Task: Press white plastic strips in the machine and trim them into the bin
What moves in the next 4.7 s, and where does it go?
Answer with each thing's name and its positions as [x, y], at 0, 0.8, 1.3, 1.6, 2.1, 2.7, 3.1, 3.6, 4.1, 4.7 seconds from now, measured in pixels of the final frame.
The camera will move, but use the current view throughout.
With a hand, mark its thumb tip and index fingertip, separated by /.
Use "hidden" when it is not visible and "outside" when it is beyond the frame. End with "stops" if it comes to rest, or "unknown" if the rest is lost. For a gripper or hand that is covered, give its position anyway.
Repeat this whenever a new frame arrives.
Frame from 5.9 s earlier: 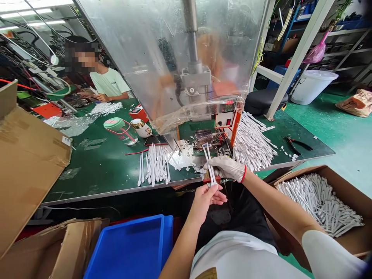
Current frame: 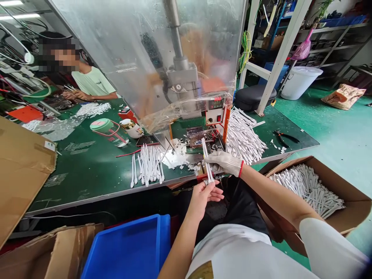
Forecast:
pair of white plastic strips: [207, 160] [205, 162] [204, 163] [204, 163] [204, 162] [211, 174] hidden hidden hidden hidden
pair of white plastic strips: hidden hidden hidden hidden hidden hidden hidden hidden [262, 125] [224, 154]
left hand: [216, 181]/[219, 183] [212, 175]/[217, 184] [211, 172]/[218, 181] [211, 172]/[218, 182] [211, 172]/[218, 181] [212, 192]/[215, 204] unknown
right hand: [204, 160]/[205, 165] [201, 156]/[202, 161] [199, 146]/[197, 151] [199, 146]/[199, 151] [199, 146]/[198, 151] [213, 149]/[211, 152] [242, 138]/[244, 142] [256, 128]/[259, 127] [259, 125]/[260, 129] [221, 156]/[221, 159]

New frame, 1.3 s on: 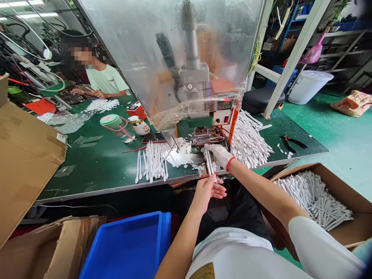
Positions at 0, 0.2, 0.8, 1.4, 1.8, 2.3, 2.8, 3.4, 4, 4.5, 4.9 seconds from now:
pair of white plastic strips: [209, 164] [209, 163] [209, 163] [216, 174] hidden hidden hidden hidden hidden hidden hidden
pair of white plastic strips: hidden hidden hidden hidden hidden hidden [269, 128] [230, 155] [211, 163] stops
left hand: [217, 172]/[223, 183] [216, 172]/[223, 183] [216, 173]/[223, 182] [217, 193]/[218, 206] unknown
right hand: [204, 146]/[202, 151] [204, 146]/[203, 151] [204, 146]/[203, 151] [219, 150]/[217, 152] [249, 140]/[250, 144] [263, 131]/[266, 131] [266, 128]/[267, 132] [227, 157]/[227, 160] [209, 160]/[210, 163] [207, 157]/[208, 161] [207, 157]/[208, 161]

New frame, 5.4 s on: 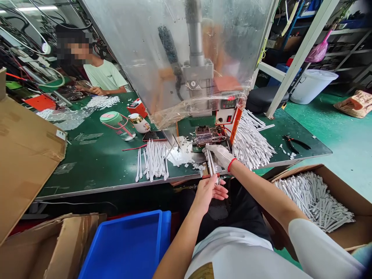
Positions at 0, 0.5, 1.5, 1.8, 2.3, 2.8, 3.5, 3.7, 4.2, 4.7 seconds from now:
pair of white plastic strips: [210, 162] [211, 162] [216, 172] hidden hidden hidden hidden hidden hidden hidden
pair of white plastic strips: hidden hidden hidden hidden hidden [270, 119] [227, 152] [226, 157] [210, 162] [210, 161]
left hand: [218, 172]/[225, 183] [217, 173]/[225, 184] [217, 191]/[219, 203] unknown

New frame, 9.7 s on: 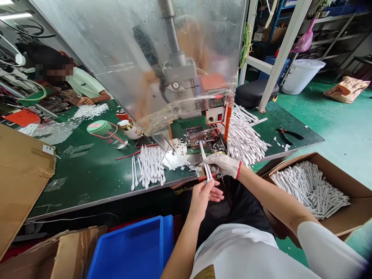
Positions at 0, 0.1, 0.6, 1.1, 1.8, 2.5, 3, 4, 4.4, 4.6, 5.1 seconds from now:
pair of white plastic strips: [206, 161] [205, 161] [205, 161] [206, 163] [206, 163] [215, 173] [155, 192] hidden hidden hidden hidden
pair of white plastic strips: hidden hidden hidden hidden hidden hidden hidden hidden hidden [261, 122] [223, 154]
left hand: [215, 178]/[219, 184] [214, 177]/[219, 185] [215, 176]/[220, 185] [212, 173]/[222, 182] [209, 174]/[222, 184] [214, 194]/[215, 206] [155, 210]/[161, 220] [166, 197]/[165, 206] [183, 192]/[182, 190] [203, 191]/[205, 190] [229, 181]/[232, 182]
right hand: [202, 160]/[205, 164] [202, 160]/[203, 164] [203, 158]/[204, 162] [200, 145]/[199, 151] [199, 146]/[200, 150] [215, 149]/[215, 150] [235, 150]/[237, 152] [254, 133]/[262, 136] unknown

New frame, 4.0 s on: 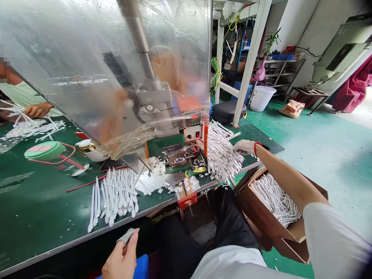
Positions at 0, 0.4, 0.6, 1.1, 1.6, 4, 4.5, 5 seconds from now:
pair of white plastic strips: hidden hidden [235, 138] [203, 171] [190, 182] [185, 185] [193, 199] hidden
left hand: [138, 232]/[137, 244] [160, 221]/[160, 219] [183, 216]/[186, 214] [210, 199]/[214, 199] [201, 203]/[206, 206] [194, 197]/[200, 205] [194, 225]/[195, 244] unknown

